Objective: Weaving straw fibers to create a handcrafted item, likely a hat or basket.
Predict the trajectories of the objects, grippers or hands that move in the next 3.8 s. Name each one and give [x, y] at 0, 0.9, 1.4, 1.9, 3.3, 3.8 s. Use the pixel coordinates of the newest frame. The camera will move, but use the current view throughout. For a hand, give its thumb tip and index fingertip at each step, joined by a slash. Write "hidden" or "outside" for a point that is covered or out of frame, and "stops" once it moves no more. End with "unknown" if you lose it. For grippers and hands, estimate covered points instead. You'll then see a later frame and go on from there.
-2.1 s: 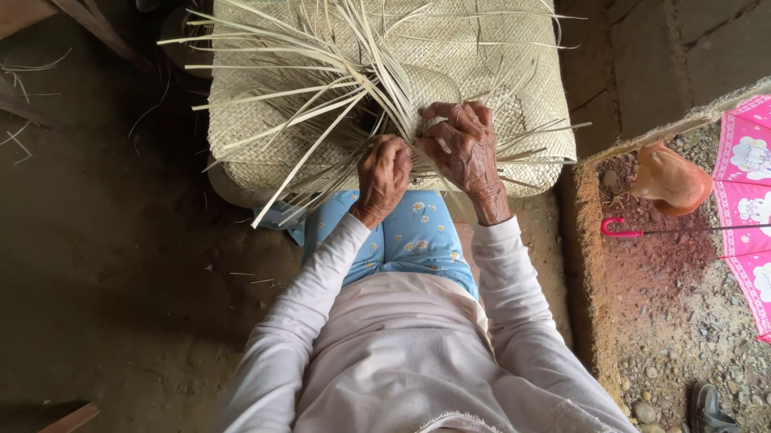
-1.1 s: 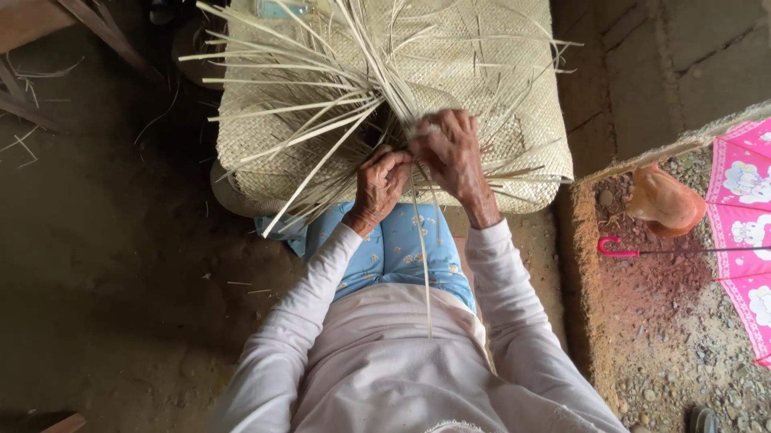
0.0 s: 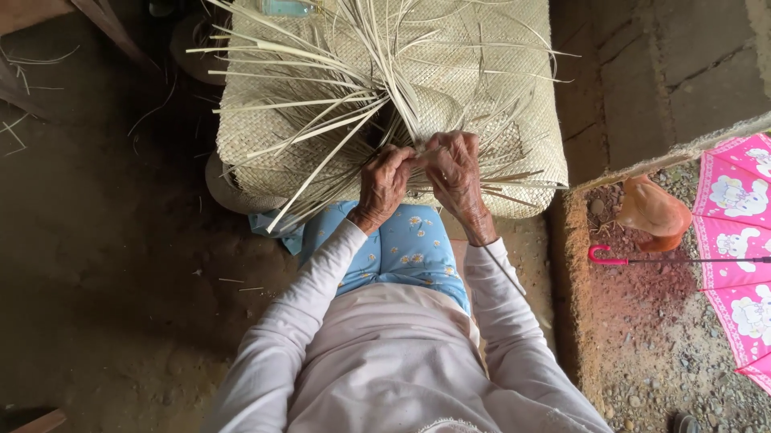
left hand: [413, 158]/[415, 156] [416, 150]/[414, 144] [425, 155]/[416, 147] [417, 144]/[413, 139] [420, 150]/[417, 147] [421, 145]/[413, 137]
right hand: [423, 162]/[416, 163] [424, 140]/[429, 141] [424, 143]/[431, 144] [426, 135]/[436, 134] [423, 141]/[421, 137] [427, 132]/[435, 132]

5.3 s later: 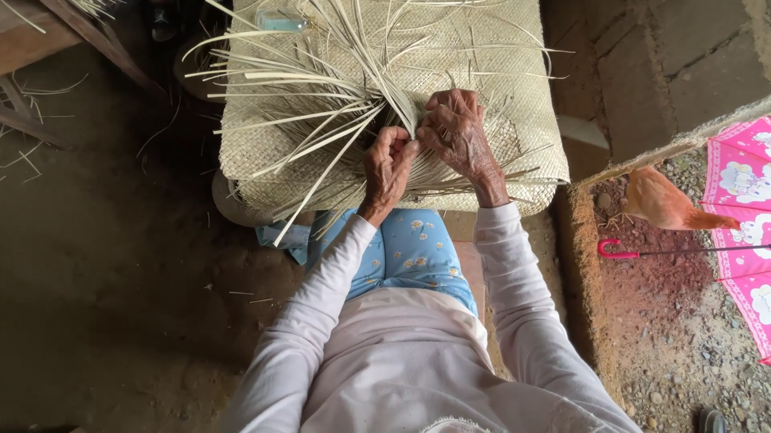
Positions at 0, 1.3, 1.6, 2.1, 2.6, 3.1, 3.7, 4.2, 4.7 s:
left hand: [418, 142]/[410, 140] [412, 136]/[412, 136] [418, 144]/[418, 136] [410, 127]/[408, 124] [421, 136]/[415, 132] [410, 124]/[408, 121] [413, 125]/[416, 123] [409, 118]/[413, 123] [416, 123]/[409, 122]
right hand: [418, 130]/[431, 129] [419, 125]/[423, 126] [415, 128]/[416, 123] [420, 117]/[425, 113] [415, 123]/[420, 120] [417, 117]/[423, 111] [415, 118]/[413, 115] [423, 121]/[414, 124] [420, 113]/[429, 108]

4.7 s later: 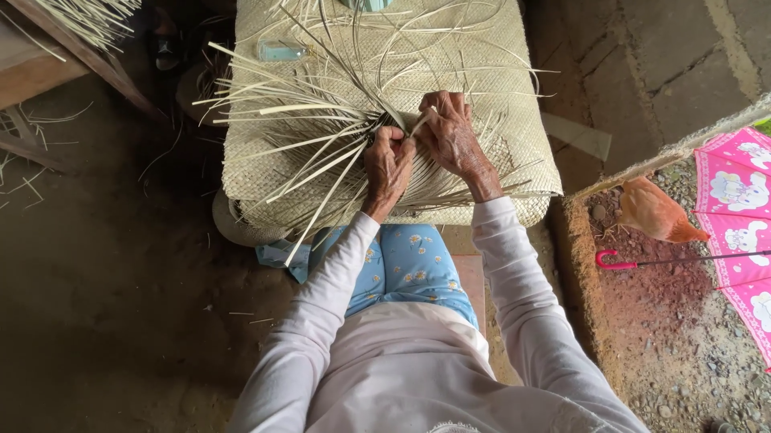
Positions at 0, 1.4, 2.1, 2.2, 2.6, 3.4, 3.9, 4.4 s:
partly woven straw hat with loose fibers: [401, 121] [401, 152] [469, 69] [445, 108] [409, 146] [415, 139] [414, 139] [414, 147]
left hand: [411, 140]/[404, 139] [408, 138]/[384, 158] [436, 114]/[449, 99] [404, 120]/[430, 138] [423, 184]/[395, 132] [410, 184]/[412, 181] [418, 185]/[415, 178] [414, 176]/[410, 175]
right hand: [415, 130]/[423, 125] [447, 164]/[445, 159] [495, 127]/[549, 91] [473, 150]/[507, 119] [459, 165]/[480, 151] [420, 186]/[415, 183] [420, 176]/[422, 178] [447, 156]/[459, 164]

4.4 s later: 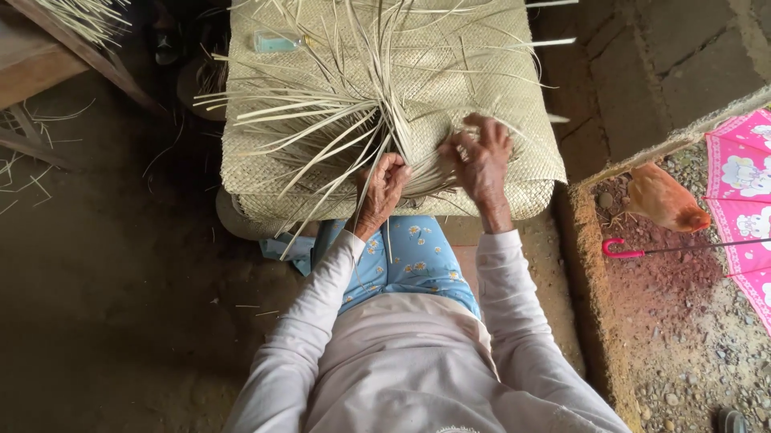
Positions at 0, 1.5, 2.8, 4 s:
right hand: [441, 144]/[454, 151] [416, 165]/[417, 176] [416, 150]/[429, 149] [424, 142]/[433, 143]

